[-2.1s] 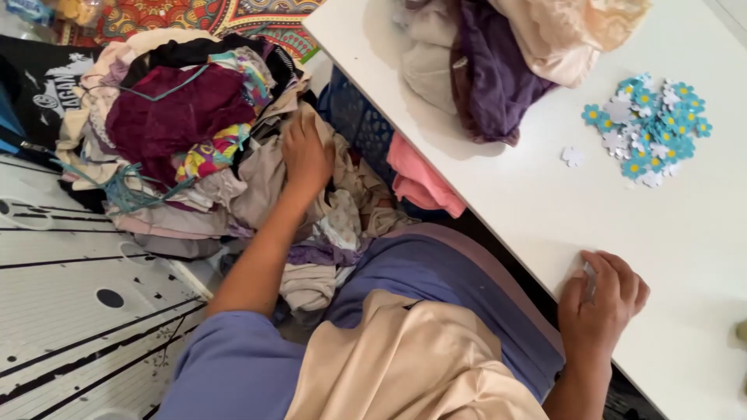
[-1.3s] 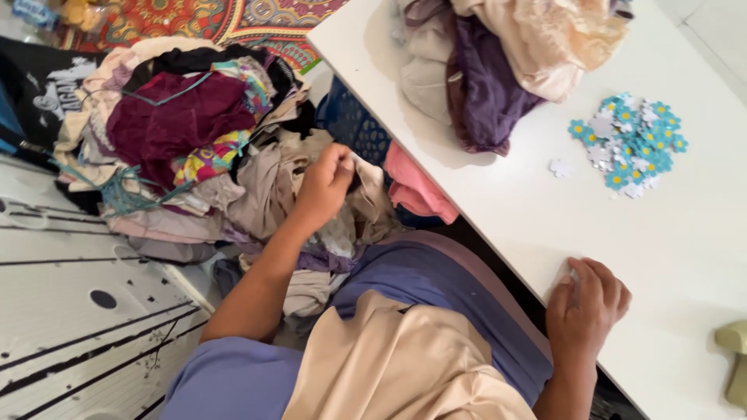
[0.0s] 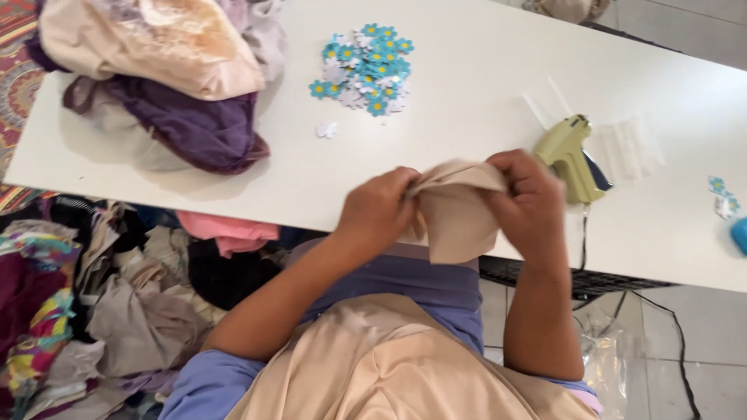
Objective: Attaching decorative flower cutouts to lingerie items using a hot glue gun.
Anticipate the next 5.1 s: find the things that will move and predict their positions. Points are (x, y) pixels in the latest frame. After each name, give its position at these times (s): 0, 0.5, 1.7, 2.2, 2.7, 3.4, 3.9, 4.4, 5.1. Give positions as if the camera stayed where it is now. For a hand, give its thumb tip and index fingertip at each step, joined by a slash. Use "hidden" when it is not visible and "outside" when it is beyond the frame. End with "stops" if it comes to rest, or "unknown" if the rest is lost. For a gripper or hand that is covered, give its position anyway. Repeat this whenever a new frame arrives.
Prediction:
beige underwear: (458, 210) (477, 158) (499, 179) (484, 156) (454, 153) (455, 141) (461, 151) (461, 152) (472, 163)
olive green tagging gun: (572, 157) (572, 157) (572, 157) (572, 157) (572, 157) (572, 157) (572, 157) (572, 157) (597, 142)
left hand: (414, 200)/(416, 179) (426, 157)/(427, 158) (466, 206)/(465, 179) (422, 168)/(426, 144) (425, 213)/(413, 197) (412, 191)/(410, 187) (412, 189)/(410, 191) (408, 183)/(407, 186) (408, 181)/(406, 189)
right hand: (476, 180)/(484, 170) (537, 192)/(534, 185) (449, 204)/(448, 169) (629, 103)/(618, 98) (541, 202)/(536, 189) (425, 199)/(440, 177) (452, 190)/(448, 179) (455, 193)/(454, 176) (582, 167)/(613, 150)

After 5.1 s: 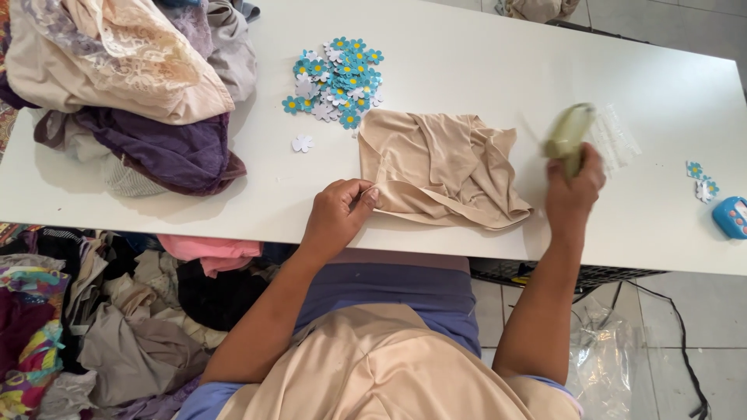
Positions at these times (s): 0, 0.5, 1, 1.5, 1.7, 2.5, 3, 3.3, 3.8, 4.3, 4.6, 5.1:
beige underwear: (438, 169) (441, 161) (441, 162) (446, 160) (444, 160) (457, 147) (475, 146) (483, 128) (496, 103) (500, 101) (497, 99) (430, 104)
olive green tagging gun: (568, 138) (437, 238) (425, 236) (421, 230) (419, 228) (445, 182) (433, 159) (436, 152) (460, 109) (465, 106) (470, 98) (481, 94)
blue flower cutout with white back: hidden hidden hidden hidden hidden hidden hidden hidden hidden hidden (407, 41) (421, 55)
left hand: (377, 191)/(377, 199) (375, 191)/(376, 197) (376, 191)/(379, 190) (375, 195)/(365, 187) (377, 194)/(373, 182) (380, 176)/(385, 155) (321, 125)/(324, 110) (369, 64)/(371, 50) (375, 57)/(376, 48) (376, 58)/(379, 54) (398, 34)/(396, 35) (406, 45)/(412, 49)
right hand: (553, 163)/(582, 145) (437, 258)/(413, 230) (425, 246)/(401, 234) (434, 250)/(395, 217) (434, 250)/(393, 213) (442, 202)/(437, 172) (418, 176)/(438, 132) (433, 171)/(440, 115) (440, 123)/(456, 83) (445, 122)/(461, 86) (452, 116)/(463, 81) (476, 110)/(463, 88)

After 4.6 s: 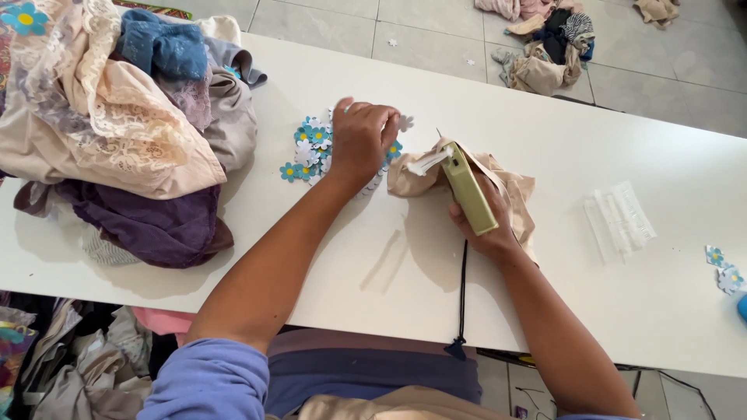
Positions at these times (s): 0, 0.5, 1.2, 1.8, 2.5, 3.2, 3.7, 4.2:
beige underwear: (496, 189) (426, 187) stops
blue flower cutout with white back: (405, 123) (418, 138) (427, 147) stops
left hand: (396, 116)/(394, 116) (403, 129)/(409, 132) (413, 137)/(425, 140) (415, 151)/(419, 145) (419, 154)/(419, 146) (417, 152)/(417, 148) stops
right hand: (449, 202)/(461, 167) (475, 198)/(461, 172) (478, 195)/(467, 168) (477, 196)/(466, 172) (472, 197)/(463, 171) stops

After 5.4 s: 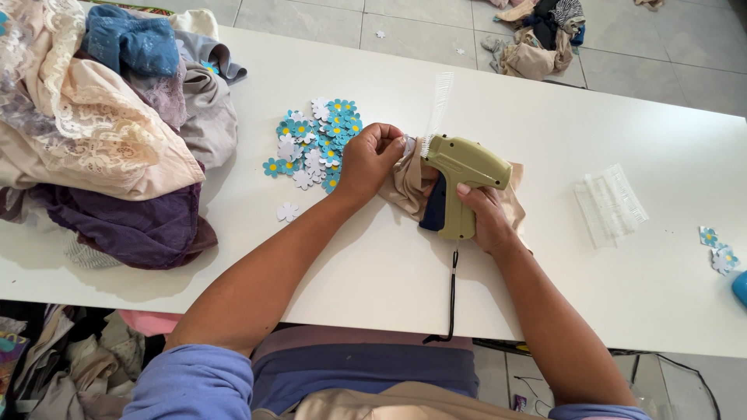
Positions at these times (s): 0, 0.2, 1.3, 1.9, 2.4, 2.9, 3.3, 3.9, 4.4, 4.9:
beige underwear: (411, 184) (411, 185) (420, 187) (422, 189) (416, 190) (450, 190) (443, 188) (445, 181) outside (123, 109)
olive green tagging gun: (462, 177) (462, 178) (464, 178) (464, 183) (461, 184) (577, 133) (524, 142) (513, 154) stops
blue flower cutout with white back: (407, 146) (407, 147) (417, 149) hidden hidden (378, 119) (387, 119) (391, 117) hidden hidden
left hand: (401, 141)/(401, 140) (401, 142)/(400, 142) (417, 153)/(419, 140) (418, 152)/(419, 147) (415, 152)/(415, 140) (378, 128)/(386, 117) (376, 129)/(377, 112) (380, 131)/(387, 119) (416, 186)/(421, 182) (385, 167)/(389, 166)
right hand: (454, 188)/(447, 165) (453, 189)/(447, 164) (444, 187)/(436, 163) (422, 185)/(419, 183) (432, 191)/(430, 181) (551, 161)/(578, 129) (515, 168)/(553, 138) (483, 166)/(482, 162) outside (53, 161)/(49, 104)

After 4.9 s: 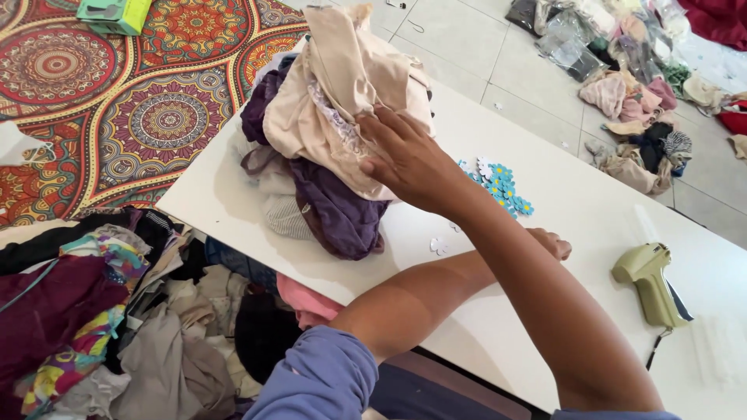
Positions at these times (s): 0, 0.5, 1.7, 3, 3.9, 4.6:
black underwear: (266, 333) (266, 333) (266, 333) (663, 274) (640, 292) (618, 292)
left hand: (530, 242)/(530, 241) (559, 262)/(554, 262) (247, 326)/(227, 309) (632, 206)/(651, 211) (548, 225)/(562, 224) (584, 255)/(587, 246)
right hand: (355, 163)/(354, 116) (581, 224)/(575, 212) (566, 249)/(563, 239) (704, 293)/(637, 247) (701, 285)/(695, 279) (624, 269)/(606, 260)

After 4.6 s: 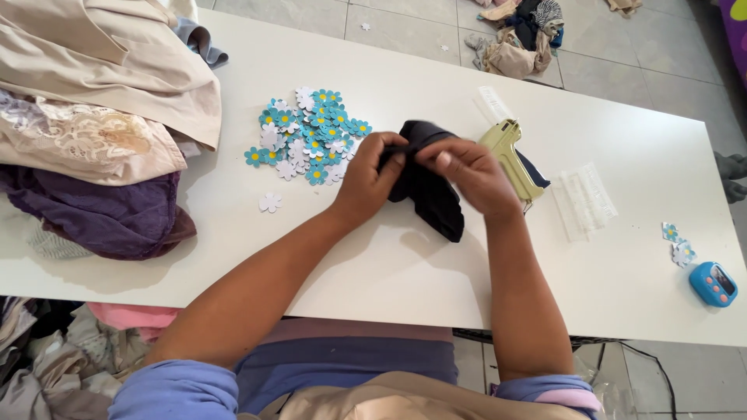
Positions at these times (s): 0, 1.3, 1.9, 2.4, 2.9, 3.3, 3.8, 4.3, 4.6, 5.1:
olive green tagging gun: (511, 157) (511, 157) (511, 157) (511, 157) (499, 150) (488, 158) (506, 138) (461, 161) (468, 162) (459, 165)
black underwear: (430, 181) (427, 210) (434, 213) (431, 212) (433, 211) (433, 210) (428, 213) (423, 218) (428, 214) (421, 218)
left hand: (401, 154)/(403, 143) (385, 157)/(388, 124) (402, 152)/(408, 155) (401, 157)/(403, 163) (396, 151)/(400, 160) (402, 152)/(399, 157) (394, 155)/(394, 153) (388, 151)/(392, 147) (384, 154)/(390, 150) (380, 147)/(385, 143)
right hand: (437, 155)/(422, 151) (449, 154)/(448, 156) (448, 141)/(444, 155) (439, 146)/(439, 159) (486, 154)/(527, 145) (490, 188)/(508, 152) (513, 166)/(465, 136) (462, 178)/(438, 152) (467, 176)/(447, 152) (453, 187)/(433, 157)

